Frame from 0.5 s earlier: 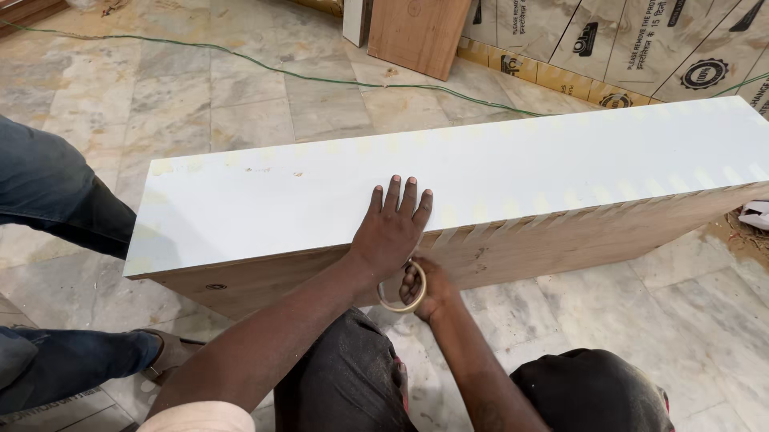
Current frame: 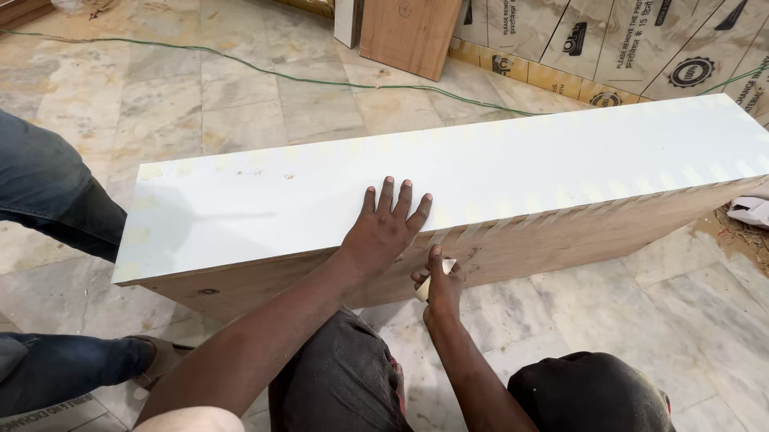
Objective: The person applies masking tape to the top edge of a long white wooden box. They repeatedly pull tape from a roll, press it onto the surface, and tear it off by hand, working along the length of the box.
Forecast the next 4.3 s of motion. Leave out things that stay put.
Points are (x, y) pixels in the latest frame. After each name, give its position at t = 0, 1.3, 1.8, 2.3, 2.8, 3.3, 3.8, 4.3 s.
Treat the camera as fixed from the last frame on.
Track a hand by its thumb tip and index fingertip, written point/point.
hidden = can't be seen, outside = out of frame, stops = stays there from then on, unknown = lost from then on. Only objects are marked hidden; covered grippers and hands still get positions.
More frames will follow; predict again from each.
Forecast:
roll of masking tape: (433, 281) (385, 291) (375, 289) (380, 283) (379, 286) (379, 286) (374, 291) (374, 291)
left hand: (400, 236)/(426, 195) (391, 263)/(395, 229) (378, 264)/(371, 259) (379, 228)/(371, 228) (380, 217)/(371, 219) (380, 218)/(372, 217) (379, 222)/(367, 182) (381, 200)/(373, 168)
right hand: (436, 246)/(437, 258) (390, 279)/(384, 266) (374, 279)/(378, 246) (380, 268)/(397, 250) (380, 264)/(386, 254) (381, 264)/(382, 253) (379, 264)/(372, 266) (380, 260)/(370, 267)

